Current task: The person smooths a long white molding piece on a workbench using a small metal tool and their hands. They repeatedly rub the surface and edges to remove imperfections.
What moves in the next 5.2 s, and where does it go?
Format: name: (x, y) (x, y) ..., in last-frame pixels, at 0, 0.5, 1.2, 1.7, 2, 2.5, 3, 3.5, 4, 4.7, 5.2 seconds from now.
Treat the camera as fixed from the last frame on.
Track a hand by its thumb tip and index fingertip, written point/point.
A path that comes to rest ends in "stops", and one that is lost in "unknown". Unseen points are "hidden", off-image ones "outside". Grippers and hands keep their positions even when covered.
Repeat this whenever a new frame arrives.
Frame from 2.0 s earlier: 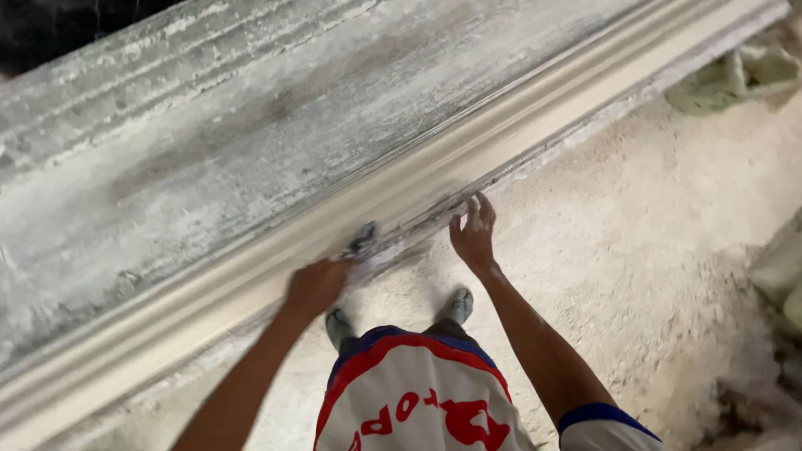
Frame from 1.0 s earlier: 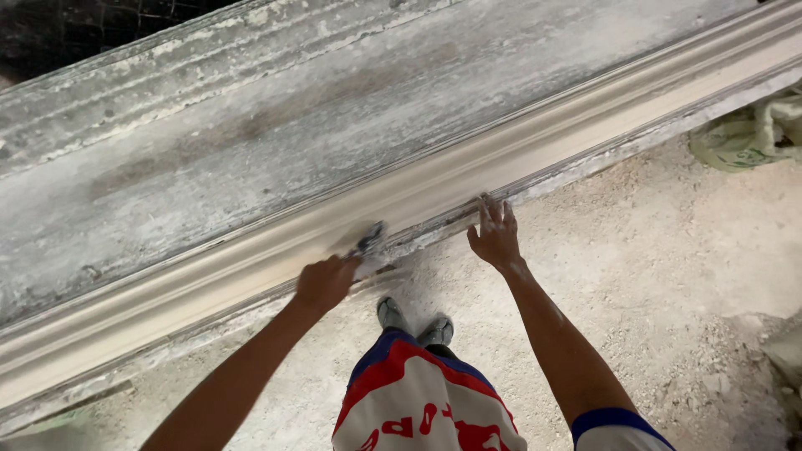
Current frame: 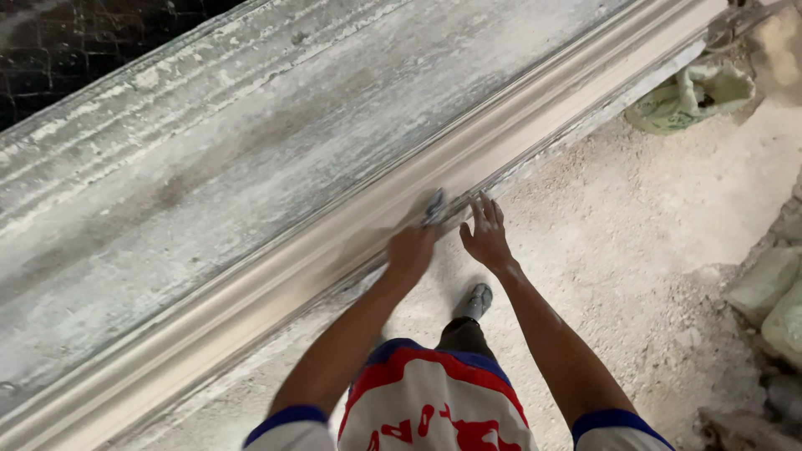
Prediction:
small metal putty knife: (431, 212) (398, 237) (484, 189) (500, 176) (586, 116) (585, 131) (627, 98) (660, 69) (709, 31) (763, 11) (774, 5)
left hand: (428, 238)/(430, 238) (392, 265)/(396, 251) (487, 210)/(480, 215) (496, 209)/(501, 196) (585, 141)/(586, 134) (586, 151)/(586, 144) (632, 120)/(626, 119) (665, 87)/(660, 87) (716, 52)/(708, 60) (769, 34)/(757, 44) (786, 24)/(775, 28)
right hand: (464, 225)/(473, 199) (543, 176)/(551, 151) (562, 159)/(573, 132) (620, 118)/(628, 93) (658, 88)/(658, 80) (722, 40)/(732, 15) (711, 49)/(728, 12) (727, 39)/outside (739, 32)/outside (776, 39)/(768, 29) (788, 11)/(756, 15)

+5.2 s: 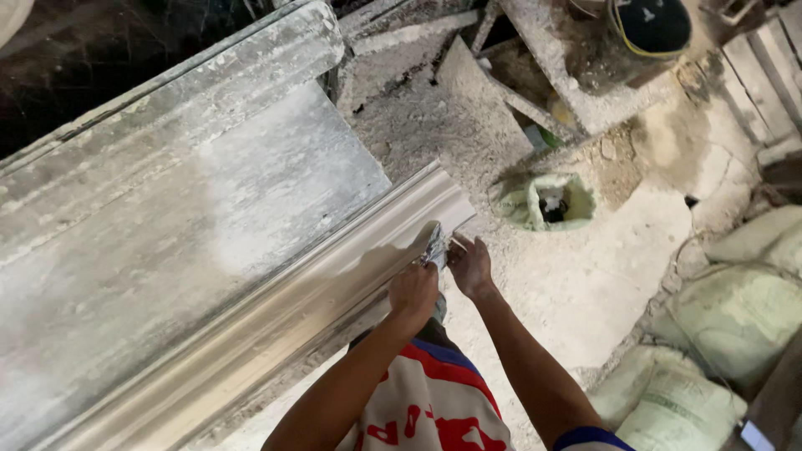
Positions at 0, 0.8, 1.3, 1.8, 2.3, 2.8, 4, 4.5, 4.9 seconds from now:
small metal putty knife: (432, 247) (446, 230) (382, 164) (323, 252) outside outside outside outside outside
left hand: (436, 272)/(434, 268) (441, 255)/(443, 254) (373, 181)/(377, 169) (336, 274)/(310, 251) outside outside outside outside outside
right hand: (477, 236)/(453, 232) (472, 221)/(450, 226) (522, 223)/(520, 218) (465, 199)/(464, 196) (329, 361)/(333, 352) outside outside outside outside

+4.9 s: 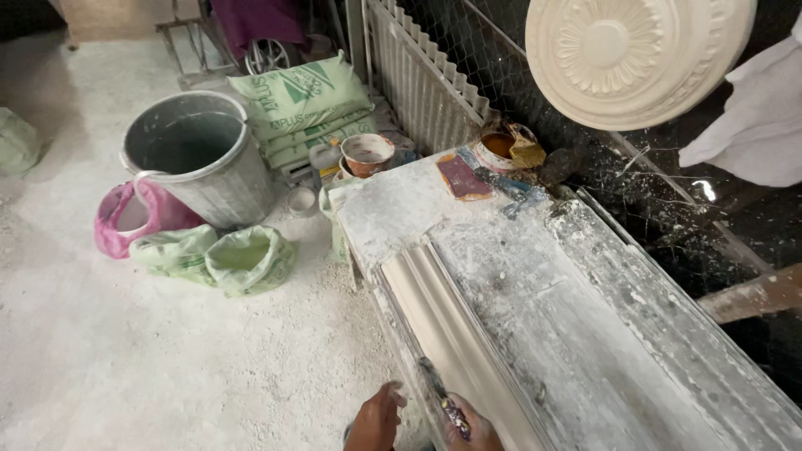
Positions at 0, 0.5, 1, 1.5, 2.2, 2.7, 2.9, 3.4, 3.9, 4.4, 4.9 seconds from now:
small metal putty knife: (440, 392) (433, 311) (437, 310) (429, 286) (417, 262) (416, 246) (422, 255) (422, 255) (421, 255) (438, 235) (426, 219)
left hand: (395, 401)/(399, 391) (412, 313)/(410, 286) (409, 307)/(426, 289) (404, 283)/(417, 265) (393, 253)/(392, 233) (390, 249)/(394, 232) (391, 249)/(395, 233) (391, 251)/(400, 244) (403, 256)/(403, 257) (416, 224)/(436, 229) (406, 205)/(426, 215)
right hand: (448, 420)/(451, 398) (431, 329)/(440, 314) (428, 309)/(442, 305) (420, 283)/(427, 276) (412, 254)/(419, 262) (405, 237)/(418, 248) (415, 254)/(427, 262) (406, 236)/(400, 245) (417, 360)/(445, 360) (452, 388)/outside (448, 370)/(486, 438)

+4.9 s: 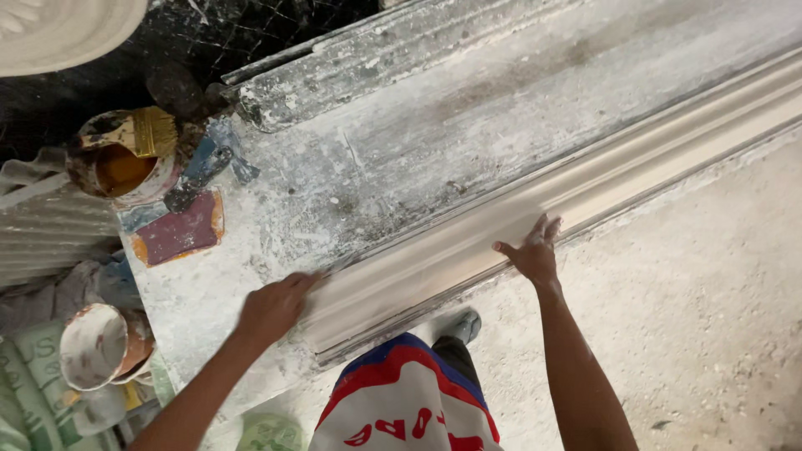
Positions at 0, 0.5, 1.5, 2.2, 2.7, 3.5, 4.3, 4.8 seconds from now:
small metal putty knife: (326, 273) (391, 259) (412, 240) (372, 255) (484, 222) (488, 211) (553, 176) (528, 183)
left hand: (303, 301)/(321, 273) (361, 280)/(372, 262) (408, 244)/(404, 240) (369, 265)/(364, 251) (462, 236)/(472, 220) (483, 223)/(476, 206) (541, 199)/(533, 187) (523, 196)/(510, 184)
right hand: (492, 249)/(549, 218) (498, 252)/(554, 221) (504, 253)/(559, 222) (506, 250)/(561, 221) (557, 245)/(580, 215) (628, 200)/(649, 168) (637, 185)/(659, 160) (641, 181)/(666, 155)

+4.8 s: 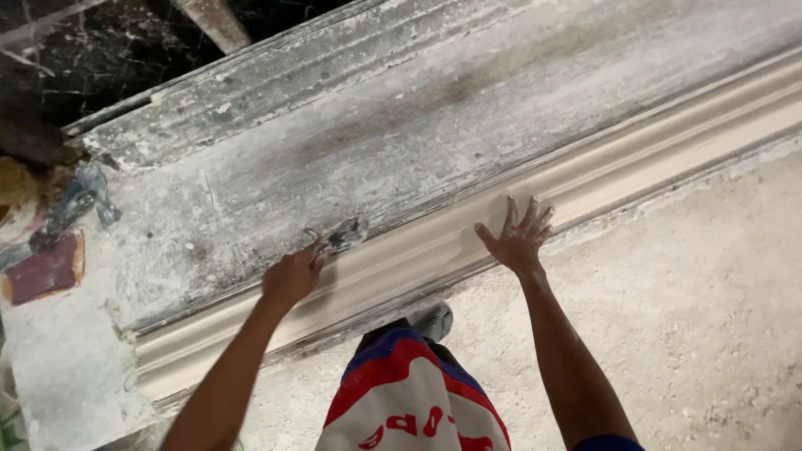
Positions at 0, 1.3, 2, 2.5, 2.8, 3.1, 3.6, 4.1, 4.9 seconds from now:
small metal putty knife: (340, 239) (393, 227) (380, 237) (406, 233) (408, 226) (412, 219) (392, 213) (418, 203) (440, 192)
left hand: (326, 255)/(323, 240) (368, 244)/(381, 227) (358, 254)/(373, 236) (381, 255)/(384, 236) (387, 252)/(389, 236) (403, 233)/(402, 234) (377, 234)/(383, 222) (397, 215)/(409, 207) (420, 209)/(432, 195)
right hand: (477, 231)/(512, 199) (475, 234)/(511, 202) (476, 231)/(510, 200) (538, 196)/(556, 173) (549, 181)/(565, 161) (542, 193)/(561, 170) (555, 178)/(567, 168) (558, 179)/(569, 165) (564, 179)/(572, 164)

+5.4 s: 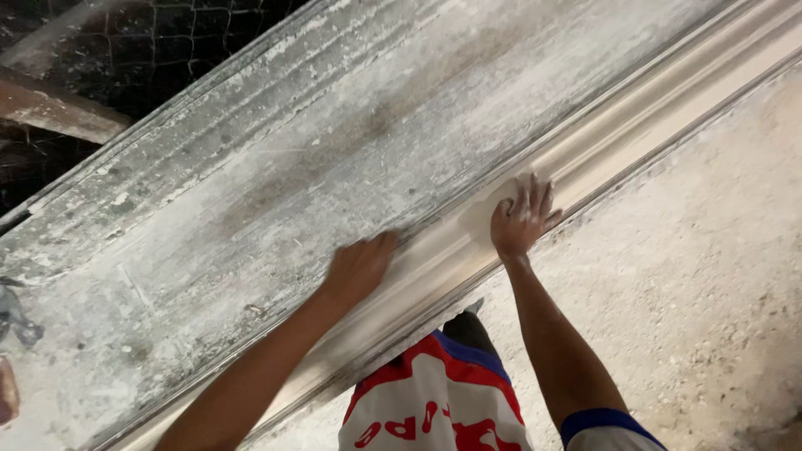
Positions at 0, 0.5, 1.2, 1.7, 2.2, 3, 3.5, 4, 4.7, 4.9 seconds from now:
small metal putty knife: (401, 236) (403, 247) (377, 247) (493, 169) (574, 121) (611, 112) (632, 95) (543, 161) (599, 126) (714, 56)
left hand: (380, 256)/(389, 238) (374, 275)/(383, 255) (361, 271)/(354, 248) (482, 192)/(479, 178) (562, 140)/(545, 154) (590, 126)/(601, 121) (616, 119)/(605, 108) (539, 184)/(529, 167) (595, 146)/(580, 135) (699, 83)/(691, 59)
right hand: (510, 202)/(514, 183) (516, 201)/(523, 180) (534, 190)/(559, 162) (588, 191)/(595, 154) (615, 160)/(630, 110) (623, 162)/(656, 95) (633, 169)/(665, 107) (723, 111)/(749, 55) (723, 108)/(754, 49) (726, 109)/(754, 50)

